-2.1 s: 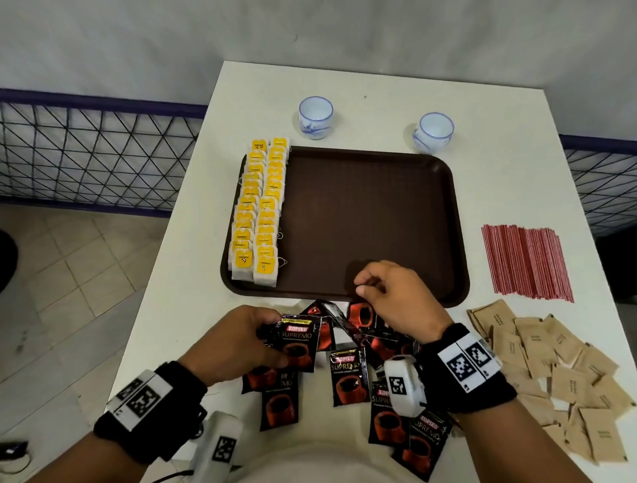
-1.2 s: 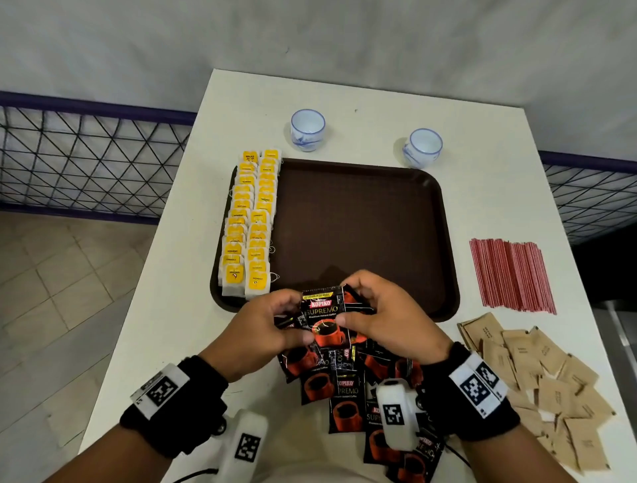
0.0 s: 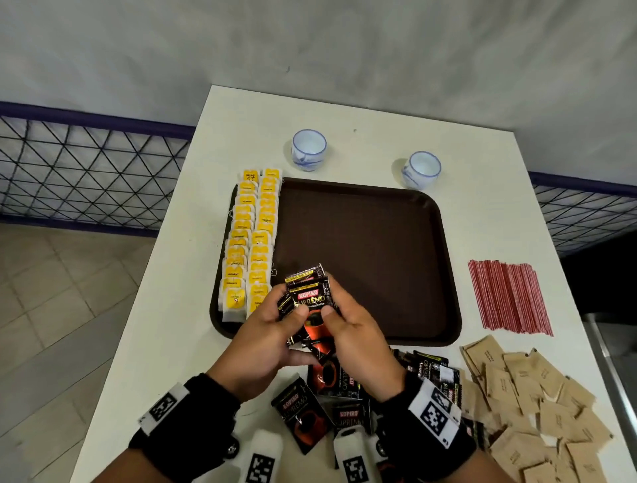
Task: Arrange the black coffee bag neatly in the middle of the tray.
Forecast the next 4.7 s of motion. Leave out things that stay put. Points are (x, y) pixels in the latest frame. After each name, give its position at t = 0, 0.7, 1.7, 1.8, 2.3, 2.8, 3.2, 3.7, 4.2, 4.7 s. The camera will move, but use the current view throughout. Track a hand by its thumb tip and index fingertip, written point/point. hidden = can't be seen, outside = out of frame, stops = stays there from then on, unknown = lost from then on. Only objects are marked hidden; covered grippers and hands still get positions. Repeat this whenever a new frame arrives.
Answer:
bunch of black coffee sachets: (309, 302) (278, 300) (219, 264) (218, 264) (210, 285) (208, 288) (210, 291) (209, 290) (209, 289) (237, 262)
black coffee sachet: hidden (258, 264) (267, 149) (265, 151) (261, 173) (247, 156) (244, 157) (245, 158) (243, 149) (243, 149)
left hand: (307, 306)/(313, 286) (284, 295)/(285, 273) (223, 255)/(220, 245) (212, 258)/(220, 247) (203, 280)/(218, 268) (198, 289)/(216, 273) (207, 293)/(215, 273) (211, 279)/(215, 271) (213, 282)/(211, 267) (246, 242)/(244, 227)
right hand: (324, 304)/(315, 269) (307, 278)/(312, 278) (324, 185)/(323, 184) (317, 182)/(317, 181) (310, 196)/(310, 196) (301, 180)/(300, 178) (296, 177)/(293, 177) (297, 178)/(296, 175) (304, 178)/(303, 172) (264, 239)/(269, 235)

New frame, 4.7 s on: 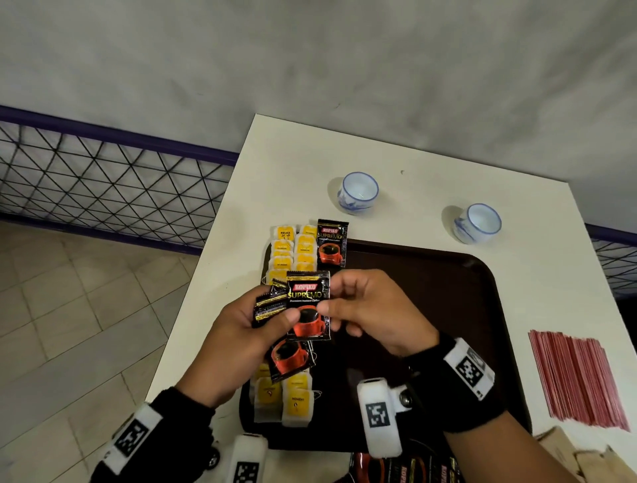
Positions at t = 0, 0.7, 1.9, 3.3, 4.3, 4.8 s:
bunch of black coffee sachets: (287, 334) (270, 343) (275, 341) (287, 330) (270, 318) (266, 327)
black coffee sachet: (309, 305) (338, 255) (332, 260) (329, 244) stops
black coffee sachet: hidden hidden hidden hidden (350, 277) (332, 273)
left hand: (299, 312)/(295, 290) (267, 327)/(271, 307) (275, 321)/(279, 302) (284, 295)/(301, 299) (248, 293)/(263, 290) (244, 301)/(261, 300)
right hand: (317, 306)/(322, 301) (355, 255)/(356, 253) (350, 255)/(354, 254) (311, 333)/(302, 311) (366, 267)/(361, 262) (345, 261)/(351, 260)

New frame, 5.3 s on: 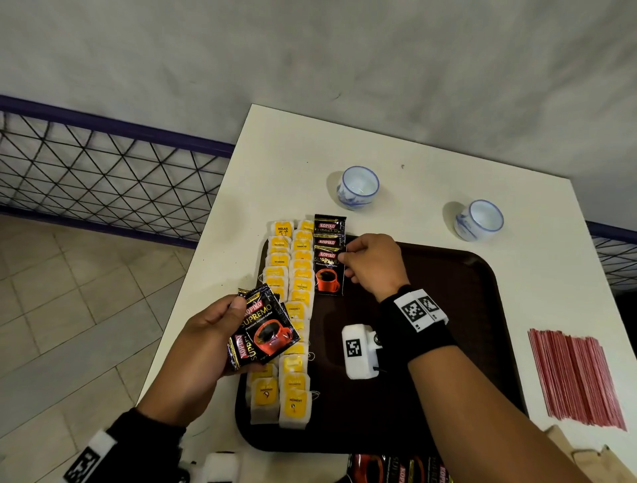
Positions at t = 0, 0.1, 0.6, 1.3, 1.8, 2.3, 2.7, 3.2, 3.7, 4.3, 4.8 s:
bunch of black coffee sachets: (262, 327) (262, 327) (268, 322) (284, 320) (274, 312) (266, 318) (267, 320) (268, 319) (275, 313) hidden hidden
black coffee sachet: hidden hidden (276, 316) (304, 313) (354, 268) (336, 289) (330, 291) stops
black coffee sachet: hidden hidden hidden hidden hidden hidden hidden hidden hidden (308, 328) (351, 301)
black coffee sachet: hidden hidden hidden hidden hidden hidden hidden hidden hidden (282, 296) (239, 315)
left hand: (241, 301)/(257, 299) (240, 301)/(256, 299) (249, 295)/(266, 296) (283, 290)/(295, 284) (261, 306)/(273, 287) (252, 314)/(264, 295) (253, 317)/(264, 297) (255, 316)/(266, 294) (267, 311)/(274, 290) (294, 317)/(297, 289) (238, 312)/(251, 302)
right hand: (342, 255)/(345, 253) (342, 254)/(346, 253) (344, 252)/(347, 253) (296, 310)/(302, 287) (365, 267)/(368, 263) (345, 284)/(351, 280) (346, 281)/(345, 282) (342, 275)/(346, 280) (328, 276)/(329, 266) (313, 313)/(308, 302) (367, 297)/(369, 294)

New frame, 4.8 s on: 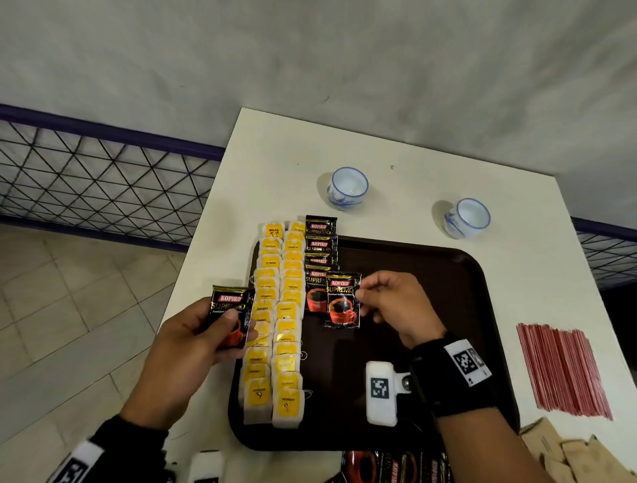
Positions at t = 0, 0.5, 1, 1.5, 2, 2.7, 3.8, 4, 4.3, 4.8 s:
black coffee sachet: (342, 300) (324, 297) (329, 293) (331, 293) (338, 297) (331, 294) (321, 295) (321, 296) (320, 285) (320, 285)
black coffee sachet: (230, 316) (229, 328) (237, 315) (281, 283) (305, 280) (286, 251) (294, 251) (293, 251) (286, 261) (314, 304)
left hand: (230, 313)/(242, 303) (226, 327)/(238, 315) (234, 314)/(248, 304) (281, 279)/(297, 267) (308, 273)/(319, 267) (288, 243)/(298, 245) (296, 242)/(304, 243) (295, 242)/(304, 244) (283, 262)/(300, 250) (311, 316)/(321, 298)
right hand: (358, 296)/(359, 292) (341, 292)/(342, 290) (345, 288)/(347, 287) (348, 288)/(349, 288) (354, 293)/(356, 293) (348, 287)/(349, 288) (337, 288)/(336, 290) (338, 286)/(337, 290) (344, 281)/(339, 287) (330, 285)/(330, 276)

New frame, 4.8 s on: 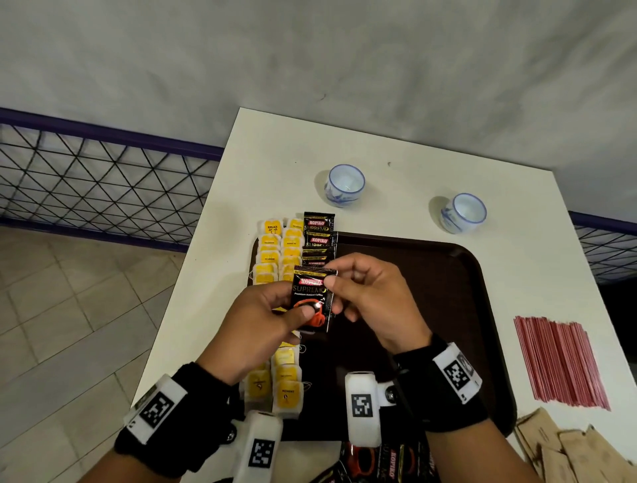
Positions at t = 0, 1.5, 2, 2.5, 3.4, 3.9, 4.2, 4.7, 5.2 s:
left hand: (308, 309)/(318, 292) (233, 327)/(242, 324) (231, 327)/(238, 324) (297, 448)/(294, 438) outside/(390, 476) outside/(398, 461) outside/(417, 459) outside/(371, 482) outside
right hand: (327, 279)/(326, 270) (331, 286)/(333, 281) (332, 283)/(340, 277) (396, 391)/(402, 390) (427, 482)/(446, 451) outside/(408, 475) outside/(431, 455) outside/(426, 458) outside/(434, 464)

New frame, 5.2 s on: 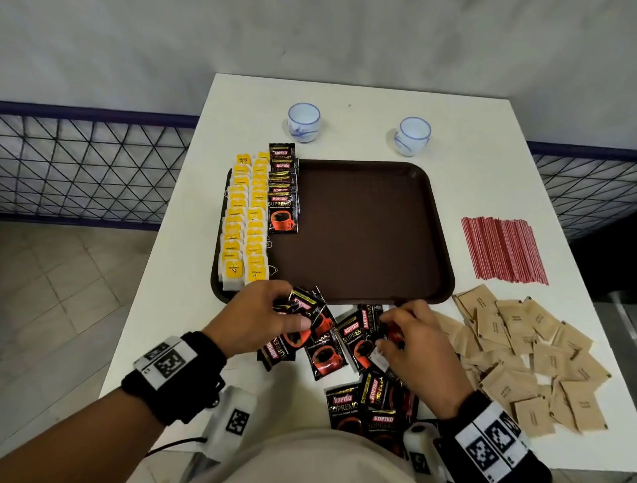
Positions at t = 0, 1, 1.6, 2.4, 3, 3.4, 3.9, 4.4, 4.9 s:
bunch of black coffee sachets: (297, 325) (248, 288) (254, 265) (210, 257) (210, 261) (208, 259) (212, 260) (215, 254) (238, 250)
black coffee sachet: (360, 339) (295, 252) (280, 228) (283, 218) (278, 219) (278, 219) (277, 218) (276, 217) (269, 198)
left hand: (310, 321)/(297, 317) (260, 279)/(267, 255) (266, 261)/(273, 241) (219, 251)/(223, 234) (217, 256)/(221, 238) (222, 253)/(223, 237) (221, 255)/(224, 238) (223, 248)/(227, 229) (248, 241)/(251, 211)
right hand: (377, 342)/(378, 319) (309, 260)/(303, 235) (296, 225)/(295, 211) (302, 215)/(300, 211) (294, 215)/(293, 212) (296, 212)/(293, 211) (293, 211)/(292, 209) (296, 210)/(298, 208) (269, 219)/(270, 213)

